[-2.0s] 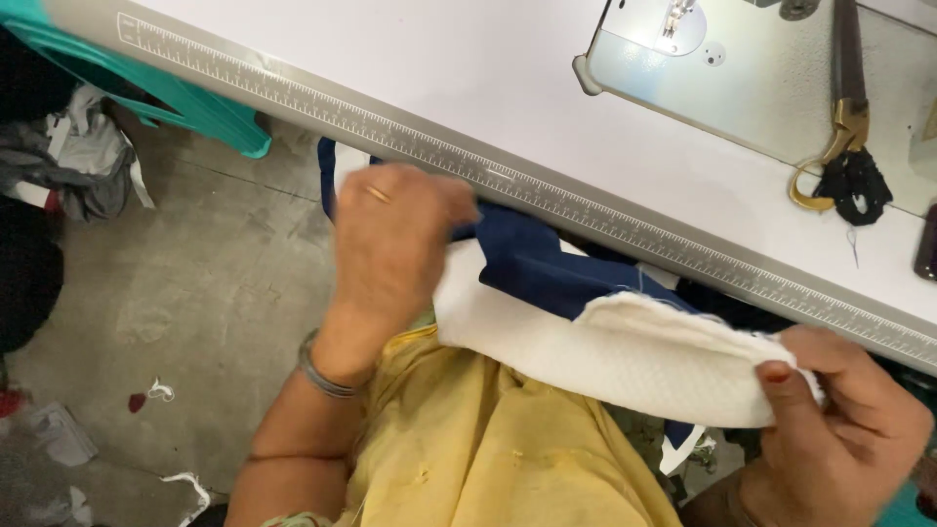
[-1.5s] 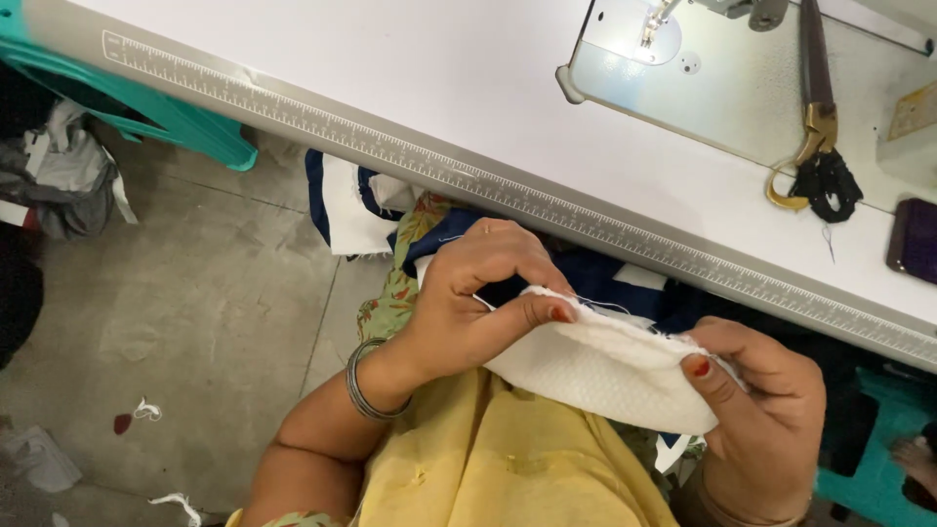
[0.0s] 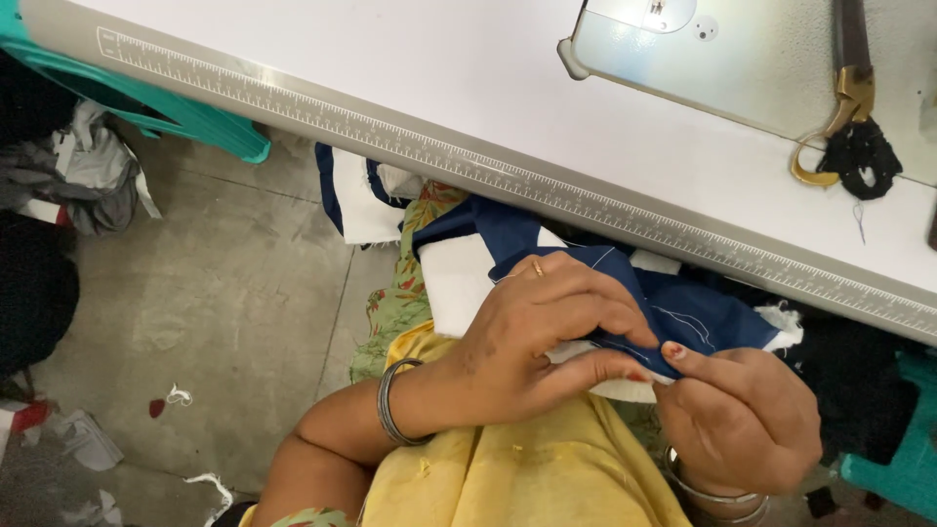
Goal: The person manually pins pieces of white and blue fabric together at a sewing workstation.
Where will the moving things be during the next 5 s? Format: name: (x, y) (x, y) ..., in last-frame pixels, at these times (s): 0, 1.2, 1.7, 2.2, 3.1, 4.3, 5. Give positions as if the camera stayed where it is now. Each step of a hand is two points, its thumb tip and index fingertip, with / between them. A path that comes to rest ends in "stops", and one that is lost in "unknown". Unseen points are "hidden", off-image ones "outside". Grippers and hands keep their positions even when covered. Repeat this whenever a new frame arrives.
white and navy blue fabric piece: (622, 315) (592, 334) (609, 361) (621, 362) (602, 333) (628, 308) (617, 338)
left hand: (632, 380)/(637, 334) (543, 270)/(547, 222) (602, 331)/(629, 320) (609, 337)/(600, 332) (543, 305)/(516, 203) (629, 369)/(651, 341) (617, 395)/(627, 321)
right hand: (665, 347)/(685, 375) (686, 327)/(705, 303) (679, 341)/(691, 301) (679, 344)/(687, 303) (752, 364)/(725, 333) (671, 373)/(662, 380) (647, 367)/(681, 391)

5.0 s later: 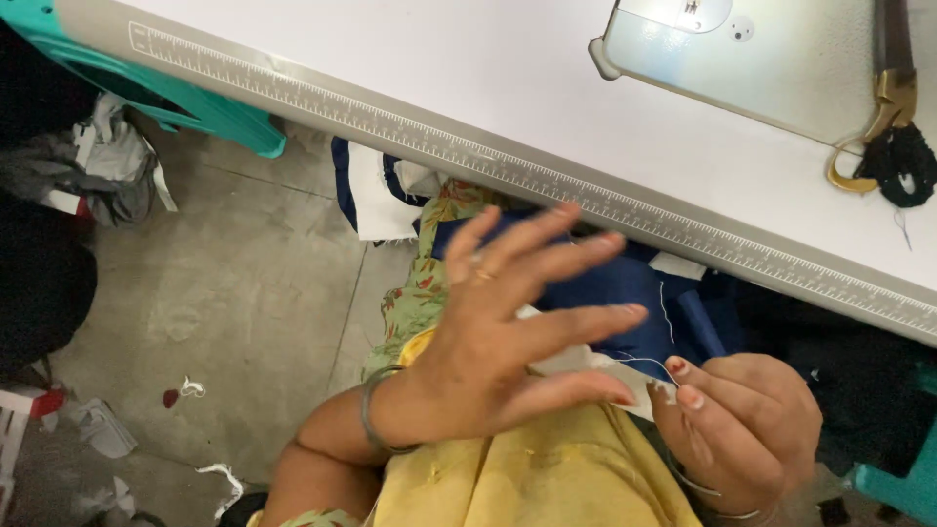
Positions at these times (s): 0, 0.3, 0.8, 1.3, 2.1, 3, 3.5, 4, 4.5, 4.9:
white and navy blue fabric piece: (622, 337) (604, 328) (591, 286) (628, 311) (592, 359) (608, 338) (607, 346) (612, 358) (613, 370) (613, 368)
left hand: (623, 396)/(632, 321) (559, 324)/(562, 315) (581, 364)/(610, 359) (607, 366)/(609, 359) (605, 328)/(598, 329) (597, 310)/(587, 265) (645, 353)/(619, 314) (617, 321)/(606, 295) (618, 318)/(631, 320) (617, 324)/(619, 323)
right hand: (654, 365)/(689, 390) (667, 356)/(697, 356) (648, 363)/(645, 365) (648, 350)/(658, 367) (629, 329)/(640, 335) (716, 318)/(729, 314) (689, 327)/(700, 306) (684, 335)/(701, 295) (659, 337)/(695, 298) (678, 338)/(714, 302)

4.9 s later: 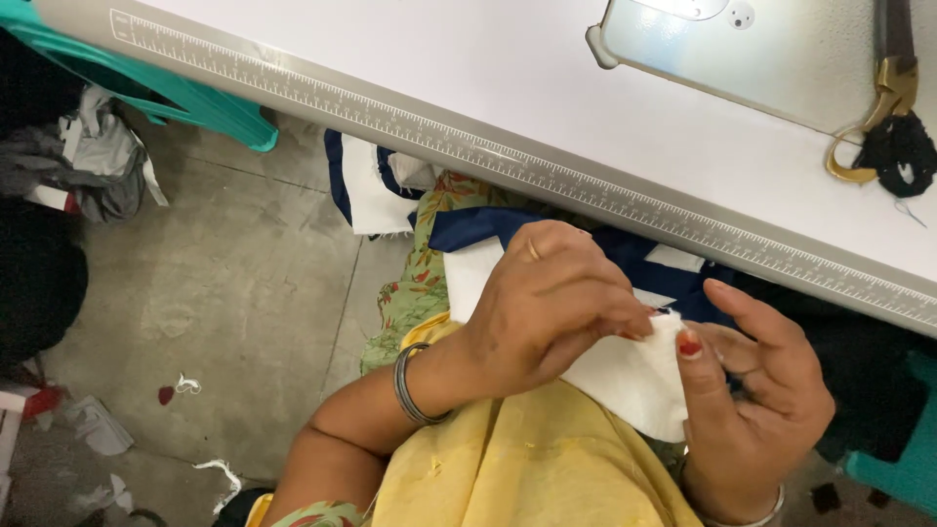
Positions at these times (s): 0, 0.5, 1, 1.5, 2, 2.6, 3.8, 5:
white and navy blue fabric piece: (622, 363) (627, 361) (680, 337) (676, 345) (688, 361) (646, 311) (621, 274) (606, 317)
left hand: (630, 318)/(632, 317) (629, 315)/(629, 317) (596, 302)/(617, 294) (681, 324)/(669, 272) (676, 323)/(663, 311) (641, 357)/(670, 360) (677, 388)/(680, 349) (567, 223)/(559, 223)
right hand: (686, 335)/(723, 300) (705, 323)/(744, 278) (802, 325)/(802, 323) (863, 362)/(856, 371) (757, 360)/(831, 314) (711, 372)/(755, 394) (717, 370)/(725, 385) (733, 381)/(741, 399)

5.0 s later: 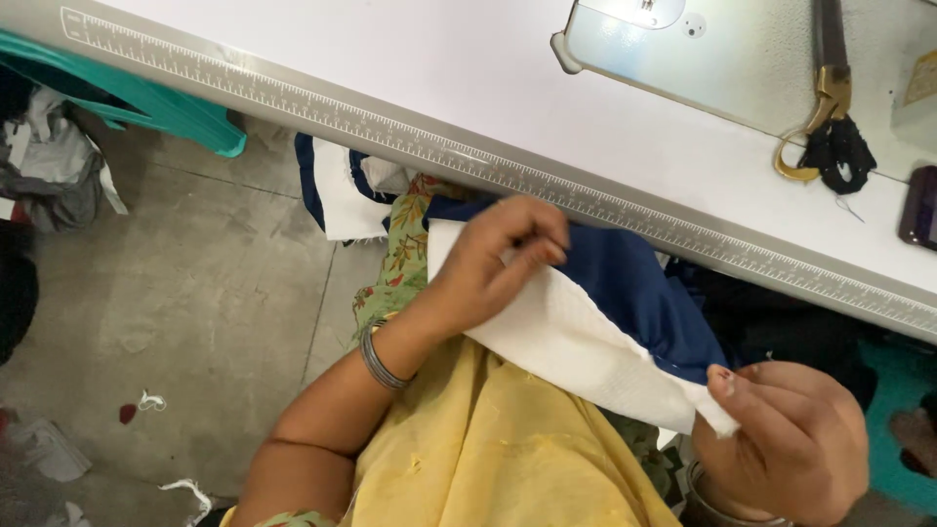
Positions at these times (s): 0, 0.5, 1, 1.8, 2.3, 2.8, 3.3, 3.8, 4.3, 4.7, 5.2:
white and navy blue fabric piece: (586, 315) (604, 339) (633, 363) (632, 366) (623, 365) (617, 326) (648, 338) (651, 317) (644, 278) (632, 307) (621, 253)
left hand: (547, 223)/(539, 224) (617, 320)/(608, 307) (644, 342)/(654, 325) (642, 335)/(649, 324) (637, 325)/(641, 323) (524, 207)/(535, 205) (615, 305)/(623, 290) (635, 414)/(635, 357) (679, 369)/(710, 361) (657, 338)/(666, 323) (649, 335)/(657, 338)
right hand: (706, 373)/(715, 390) (694, 342)/(697, 328) (699, 339)/(715, 313) (680, 333)/(709, 312) (666, 332)/(697, 301) (735, 340)/(755, 333) (788, 346)/(803, 355) (710, 359)/(751, 382) (699, 372)/(718, 390) (695, 362)/(713, 373) (659, 347)/(673, 356)

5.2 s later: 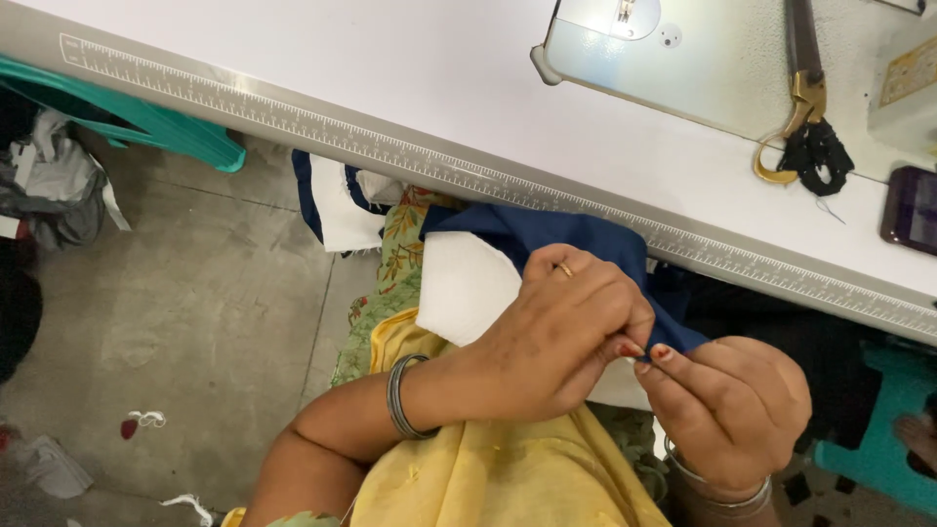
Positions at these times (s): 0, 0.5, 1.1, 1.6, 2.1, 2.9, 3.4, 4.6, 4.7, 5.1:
white and navy blue fabric piece: (593, 263) (584, 259) (575, 266) (581, 319) (568, 324) (600, 339) (661, 305) (633, 282) (632, 281) (680, 294)
left hand: (622, 342)/(628, 345) (622, 331)/(625, 332) (615, 330)/(632, 316) (595, 311)/(592, 295) (591, 308)/(590, 317) (582, 344)/(569, 337) (482, 285)/(493, 279) (554, 414)/(574, 394) (550, 427)/(574, 406) (609, 375)/(645, 349)
right hand: (635, 354)/(647, 362) (628, 344)/(638, 359) (640, 325)/(649, 348) (649, 326)/(656, 351) (638, 337)/(653, 352) (618, 344)/(642, 358) (811, 351)/(834, 366) unknown

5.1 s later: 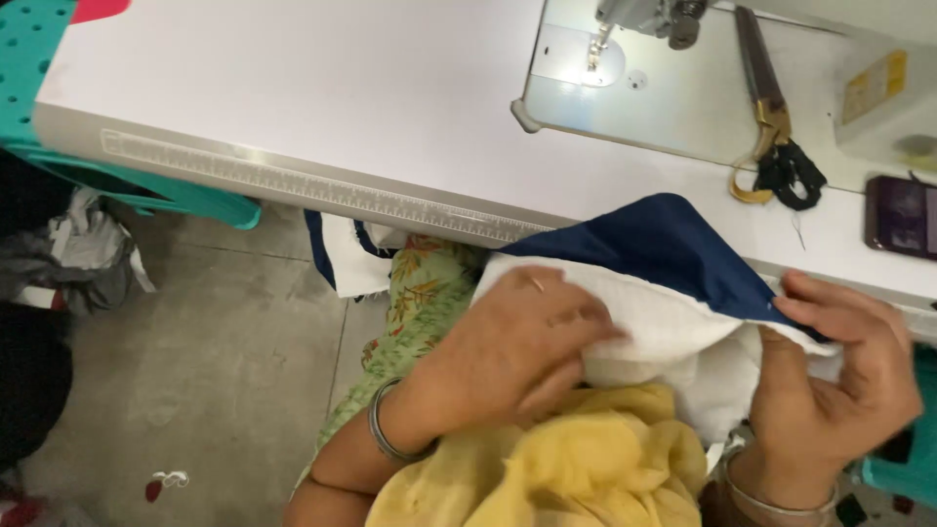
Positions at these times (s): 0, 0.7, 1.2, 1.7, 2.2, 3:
white and navy blue fabric piece: (659, 307) (661, 345) (651, 371) (618, 342) (637, 350) (639, 351)
left hand: (584, 379)/(615, 354) (603, 317)/(598, 318) (654, 355)/(671, 352) (575, 340)/(572, 353) (652, 351)/(663, 335) (643, 357)/(662, 337)
right hand: (768, 311)/(788, 322) (765, 346)/(777, 317) (719, 358)/(730, 323) (736, 343)/(738, 322) (727, 344)/(729, 325) (710, 347)/(729, 332)

